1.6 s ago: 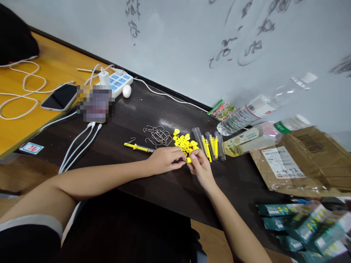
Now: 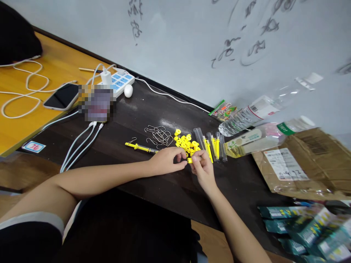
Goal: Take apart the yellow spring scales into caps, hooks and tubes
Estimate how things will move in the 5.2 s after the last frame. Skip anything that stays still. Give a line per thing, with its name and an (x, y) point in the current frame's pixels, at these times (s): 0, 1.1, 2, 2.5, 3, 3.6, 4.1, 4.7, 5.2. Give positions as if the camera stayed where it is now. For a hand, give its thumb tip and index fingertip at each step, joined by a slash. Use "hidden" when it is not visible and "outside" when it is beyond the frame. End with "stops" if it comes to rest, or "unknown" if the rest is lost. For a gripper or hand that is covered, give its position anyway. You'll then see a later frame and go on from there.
yellow spring scale with hook: (144, 148) (144, 148) (144, 148) (144, 148) (144, 148) (163, 148) (205, 149) (212, 159) (216, 159)
yellow plastic cap: (190, 161) (189, 162) (196, 157) (199, 156) hidden hidden hidden hidden hidden
small metal spring: hidden (184, 163) (184, 159) (180, 156) (174, 154) hidden hidden hidden hidden
left hand: (185, 163)/(185, 160) (188, 162)/(186, 166) (181, 160)/(180, 162) (179, 155)/(176, 155) (175, 151)/(172, 148) (149, 150)/(151, 147) (189, 144)/(187, 147) (190, 158)/(190, 163) (190, 157)/(189, 166)
right hand: (193, 156)/(195, 159) (191, 160)/(192, 161) (198, 156)/(200, 156) (196, 157)/(199, 154) (190, 159)/(192, 156) (183, 156)/(185, 155) (185, 156)/(187, 154) (196, 153)/(193, 153) (209, 150)/(204, 151)

